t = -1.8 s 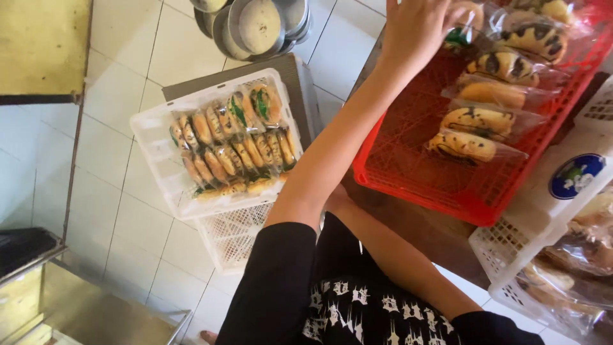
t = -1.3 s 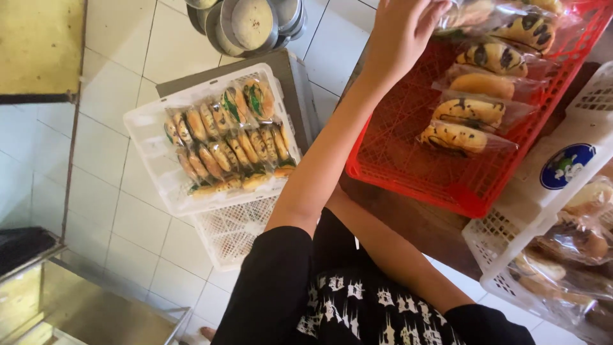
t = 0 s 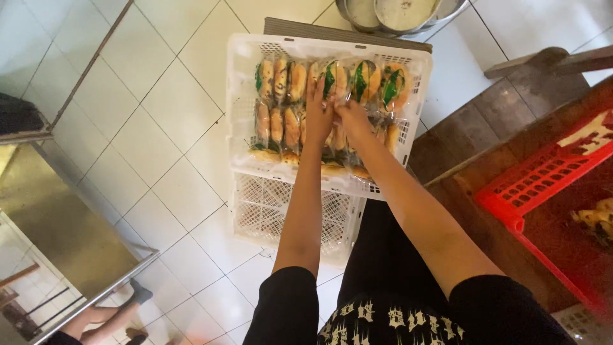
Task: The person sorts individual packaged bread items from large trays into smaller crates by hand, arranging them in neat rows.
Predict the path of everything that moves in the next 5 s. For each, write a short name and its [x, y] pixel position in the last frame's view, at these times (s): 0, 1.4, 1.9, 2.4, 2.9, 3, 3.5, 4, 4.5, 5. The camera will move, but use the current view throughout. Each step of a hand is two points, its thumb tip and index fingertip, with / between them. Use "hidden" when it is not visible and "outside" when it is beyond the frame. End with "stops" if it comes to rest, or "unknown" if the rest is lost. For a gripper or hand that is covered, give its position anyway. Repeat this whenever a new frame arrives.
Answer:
wrapped bun with green filling: [335, 81] [321, 74] stops
wrapped speckled bun with green filling: [596, 220] outside [449, 127] [307, 84] [286, 85] [290, 82] [304, 79] [299, 70] stops
wrapped speckled bun with green filling: outside outside outside outside outside outside outside outside outside [612, 158]
left hand: [333, 96]/[322, 76] outside [416, 161]/[408, 133] [294, 105]/[296, 100] [292, 88]/[266, 90] [297, 86]/[273, 86] [334, 95]/[304, 90] [598, 194]/outside [611, 183]/outside [546, 172]/[515, 137]
right hand: [337, 106]/[336, 101] outside [464, 172]/[472, 173] [321, 110]/[327, 99] [308, 128]/[302, 109] [320, 149]/[318, 136] [460, 241]/[455, 239] outside outside outside

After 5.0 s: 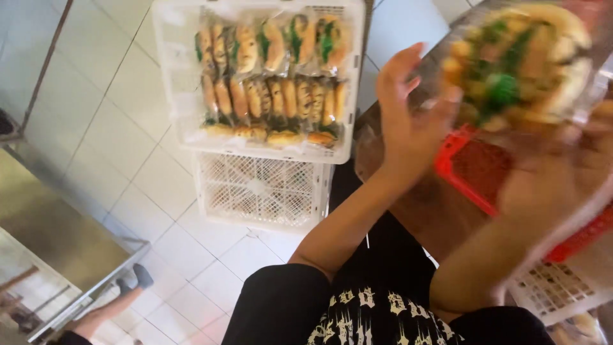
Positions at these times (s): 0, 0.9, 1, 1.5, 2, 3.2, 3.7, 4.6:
wrapped speckled bun with green filling: [517, 67] [224, 61] [222, 60] [221, 60] [214, 40] [207, 42] stops
wrapped plain bun with green filling: [586, 109] [586, 109] [586, 109] [586, 109] [586, 109] [547, 77] [255, 88] [186, 41]
left hand: [453, 94]/[416, 62] [210, 79]/[213, 78] [204, 75]/[209, 73] [197, 68]/[196, 67] [213, 42]/[200, 32] [455, 140]/[449, 103] [236, 112]/[235, 104] [176, 50]/[165, 46]
right hand: [572, 124]/[581, 114] [241, 59]/[247, 63] [239, 64]/[241, 66] [248, 100]/[246, 97] [421, 155]/[399, 155] [561, 139]/[581, 124] [271, 111]/[273, 94] [262, 116]/[260, 113]

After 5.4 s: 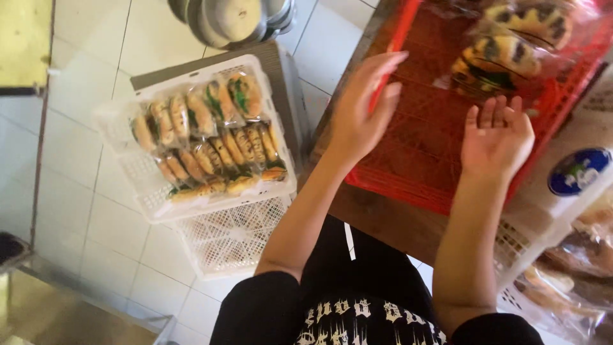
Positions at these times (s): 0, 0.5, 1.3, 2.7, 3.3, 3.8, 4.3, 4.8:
wrapped bun with dark patches: [496, 63] [504, 58] [385, 128] [135, 138] stops
left hand: [398, 85]/[397, 59] [481, 79]/[471, 52] [367, 126]/[358, 92] [157, 146]/[122, 148] [147, 149]/[121, 158] [310, 164]/[293, 151] [311, 153]/[298, 144] [326, 122]/[320, 118]
right hand: [514, 110]/[514, 98] [500, 100]/[501, 87] unknown

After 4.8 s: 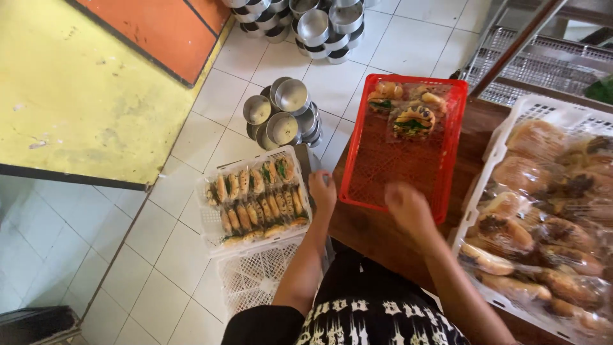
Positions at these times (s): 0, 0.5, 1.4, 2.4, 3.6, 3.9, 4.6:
wrapped dark-striped bun with green filling: [413, 120] [413, 120] [413, 120] [413, 120] [413, 120] [412, 125] [345, 155]
wrapped speckled bun with green filling: [431, 99] [428, 108] [362, 153] [280, 205] [279, 211] stops
left hand: [330, 176]/[326, 173] [359, 201]/[361, 196] [330, 208]/[334, 204] [285, 214]/[277, 210] [335, 174]/[326, 156] [352, 175]/[340, 151] [337, 174]/[324, 157]
right hand: [390, 198]/[390, 190] [429, 120]/[437, 107] [387, 152]/[391, 154] [295, 219]/[296, 208] [429, 121]/[432, 108] [422, 132]/[434, 114] [370, 158]/[368, 155]

